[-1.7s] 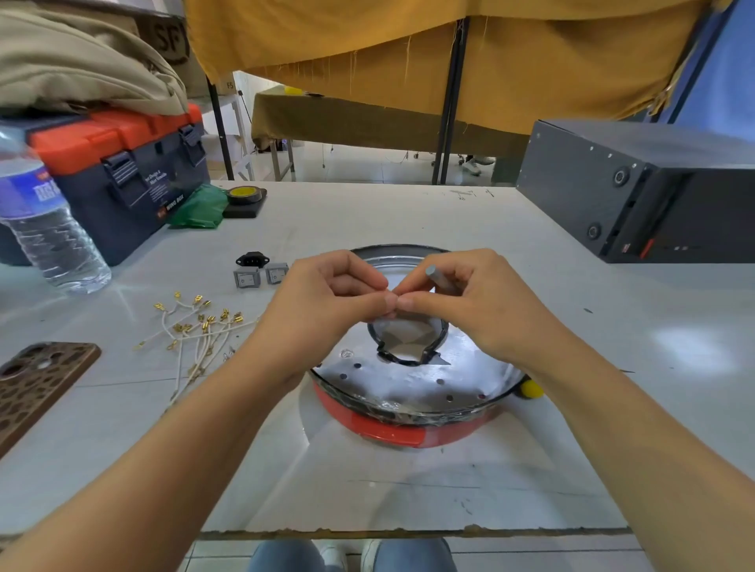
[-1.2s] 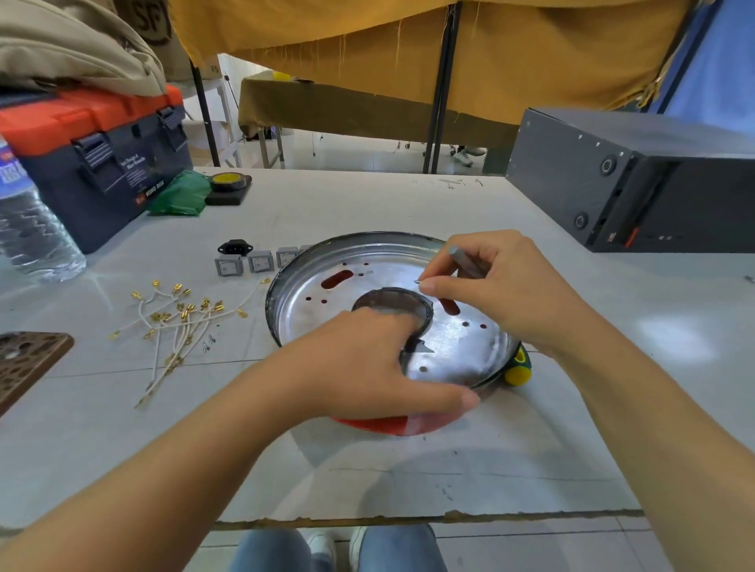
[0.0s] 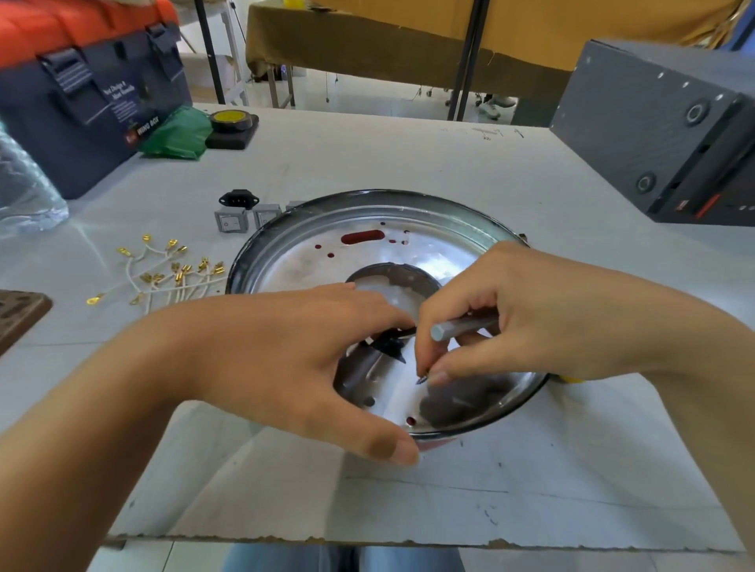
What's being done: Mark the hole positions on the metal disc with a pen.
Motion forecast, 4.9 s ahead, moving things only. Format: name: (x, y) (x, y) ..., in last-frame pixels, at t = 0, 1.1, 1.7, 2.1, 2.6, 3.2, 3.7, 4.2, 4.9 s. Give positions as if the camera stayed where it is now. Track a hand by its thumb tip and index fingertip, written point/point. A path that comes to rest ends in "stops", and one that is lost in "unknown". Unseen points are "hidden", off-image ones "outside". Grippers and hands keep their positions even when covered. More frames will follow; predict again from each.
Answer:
gray pen-style screwdriver: (466, 324) (415, 362) (424, 362) (428, 363) (467, 306) (449, 339) (446, 342) (439, 345) (429, 357)
small silver screw: (421, 380) hidden hidden (411, 422) (414, 422) (414, 422) (414, 422) (414, 425) (411, 429)
right hand: (416, 382)/(421, 382) (397, 417)/(386, 392) (400, 414)/(429, 406) (403, 416)/(429, 411) (390, 273)/(408, 337) (415, 268)/(432, 352) (407, 295)/(425, 362) (408, 352)/(416, 342) (356, 343)/(442, 346)

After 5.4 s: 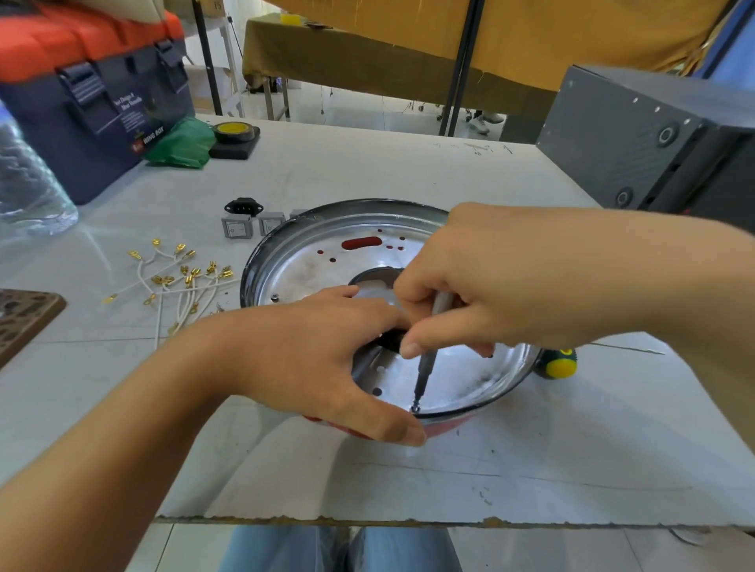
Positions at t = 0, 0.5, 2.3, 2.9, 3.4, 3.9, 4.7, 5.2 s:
left hand: (431, 442)/(446, 368) (435, 441)/(455, 360) (432, 449)/(461, 372) (435, 448)/(459, 381) (431, 446)/(451, 380) (433, 449)/(460, 385) (431, 447)/(443, 376) (428, 443)/(447, 375)
right hand: (388, 347)/(412, 344) (405, 359)/(396, 355) unknown

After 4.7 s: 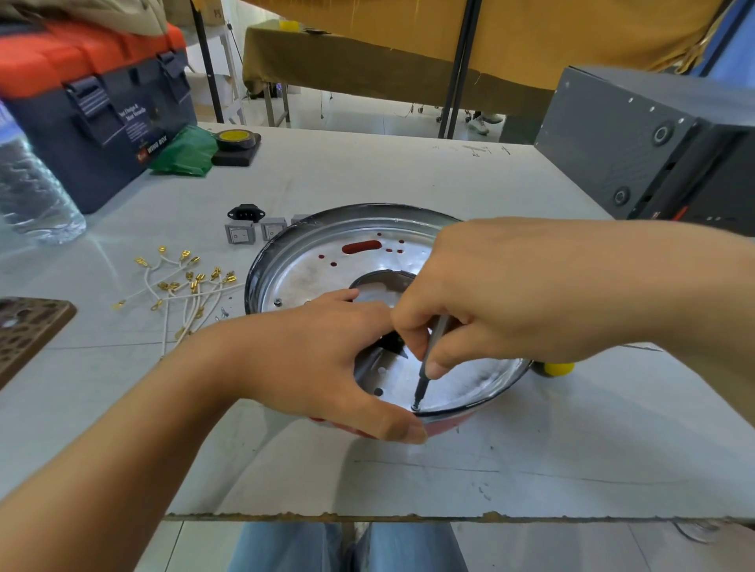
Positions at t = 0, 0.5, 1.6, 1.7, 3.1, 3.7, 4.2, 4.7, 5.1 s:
round metal disc in red housing: (392, 308) (385, 308) (407, 313) (405, 315) (415, 305) (413, 304) (423, 313) (412, 312) (413, 313)
gray pen-style screwdriver: (435, 339) (431, 338) (447, 282) (422, 295) (391, 282) (435, 285) (431, 297) (415, 290) (445, 293)
small silver screw: hidden hidden hidden hidden hidden (295, 264) (379, 321) (395, 343) (422, 355)
left hand: (429, 443)/(440, 375) (427, 439)/(444, 374) (362, 436)/(421, 299) (358, 432)/(421, 290) (212, 314)/(221, 318) (289, 263)/(303, 263) (382, 314)/(396, 320) (396, 338)/(408, 346) (424, 359)/(440, 362)
right hand: (406, 371)/(396, 357) (397, 361)/(398, 349) (414, 299)/(414, 309) (395, 313)/(410, 317) (377, 308)/(397, 319) (407, 317)/(412, 325) (407, 334)/(421, 341) (392, 318)/(429, 325) (418, 328)/(432, 332)

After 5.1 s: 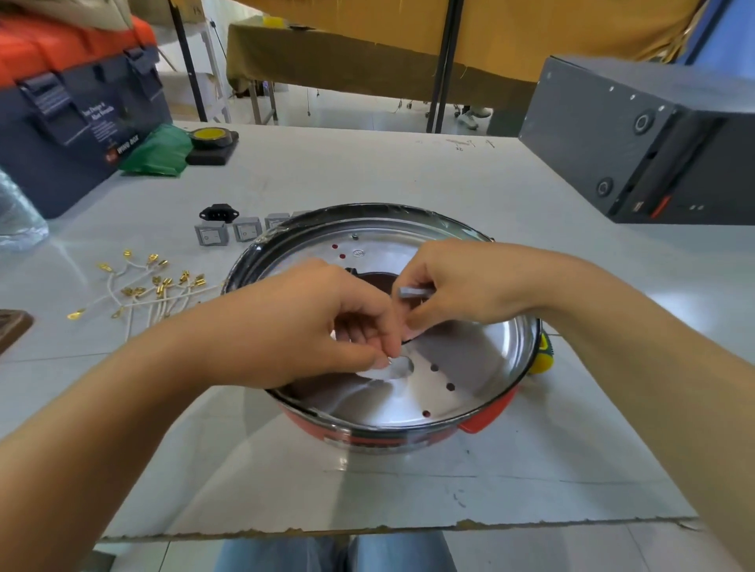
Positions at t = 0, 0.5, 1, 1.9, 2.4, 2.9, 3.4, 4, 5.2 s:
gray pen-style screwdriver: (416, 291) (410, 287) (410, 287) (420, 280) (433, 298) (423, 325) (418, 328) (419, 330) (400, 335)
small silver screw: (389, 359) (387, 391) (389, 395) (391, 405) (388, 403) (393, 404) (392, 403) (390, 403) (376, 409)
left hand: (393, 362)/(408, 365) (391, 392)/(411, 394) (396, 395)/(406, 393) (394, 405)/(413, 403) (393, 407)/(399, 403) (392, 403)/(400, 401) (391, 404)/(394, 402) (391, 403)/(398, 404) (386, 349)/(395, 367)
right hand: (391, 329)/(403, 333) (380, 326)/(389, 330) (380, 326)/(391, 330) (376, 276)/(404, 321) (412, 209)/(414, 304) (388, 265)/(408, 335) (381, 275)/(403, 338) (385, 279)/(402, 339) (358, 352)/(419, 345)

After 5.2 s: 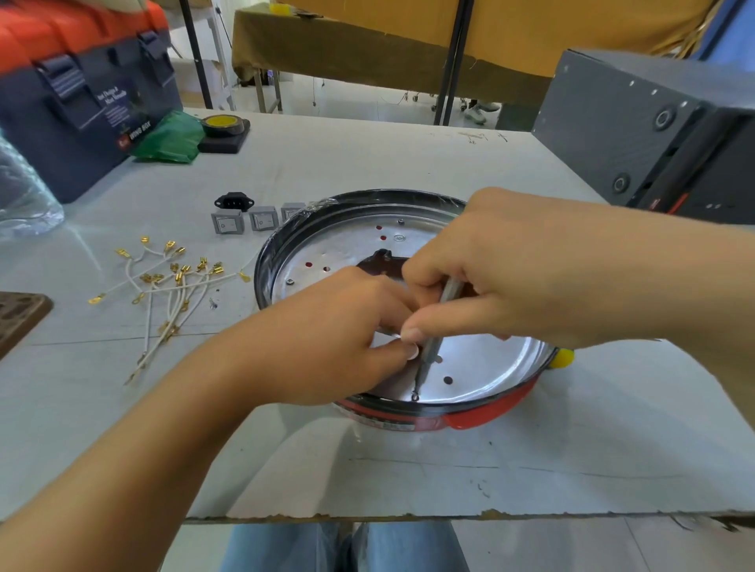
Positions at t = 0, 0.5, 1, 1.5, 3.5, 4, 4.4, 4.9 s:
gray pen-style screwdriver: (439, 324) (436, 323) (430, 322) (431, 328) (431, 330) (428, 328) stops
left hand: (414, 340)/(420, 358) (406, 345)/(438, 361) (413, 351)/(427, 376) (410, 350)/(415, 366) (406, 347)/(427, 367) (405, 348)/(425, 368) (403, 349)/(427, 364) (403, 347)/(398, 367)
right hand: (399, 340)/(457, 335) (414, 351)/(423, 350) (403, 360)/(413, 348) (397, 337)/(376, 322) (393, 352)/(415, 349) (374, 349)/(404, 333) unknown

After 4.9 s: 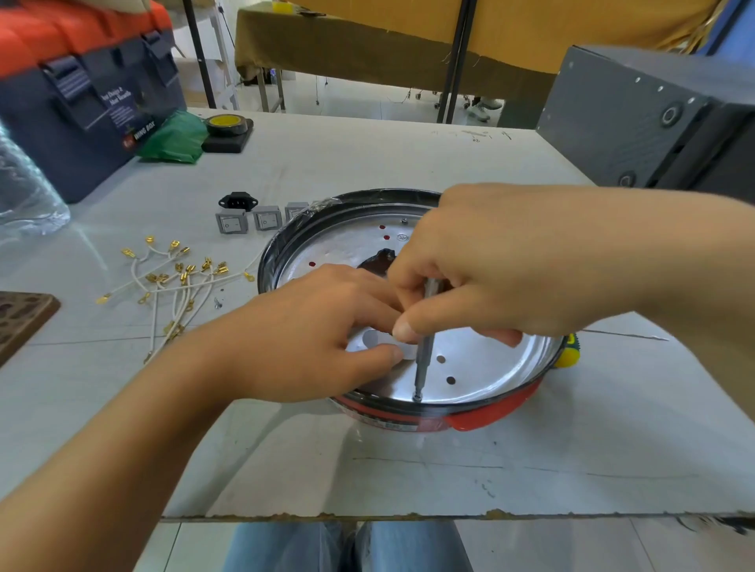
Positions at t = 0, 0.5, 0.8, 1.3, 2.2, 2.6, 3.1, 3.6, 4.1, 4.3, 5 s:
gray pen-style screwdriver: (428, 328) (438, 326) (436, 326) (440, 326) (442, 326) (436, 326) (426, 326) (521, 164) (528, 233) (540, 244) (555, 250)
left hand: (409, 347)/(403, 367) (405, 347)/(429, 356) (409, 348)/(433, 359) (414, 350)/(434, 354) (407, 346)/(432, 353) (406, 345)/(433, 356) (406, 350)/(430, 353) (415, 349)/(435, 345) (395, 321)/(428, 286) (347, 282)/(354, 242) (273, 279)/(275, 236)
right hand: (391, 342)/(397, 332) (414, 360)/(410, 357) (396, 353)/(433, 353) (418, 353)/(427, 349) (419, 365)/(424, 361) (408, 357)/(406, 342) (399, 328)/(411, 332) (490, 176)/(466, 208) (511, 240)/(499, 226) (522, 256)/(507, 246) (516, 243)/(575, 272)

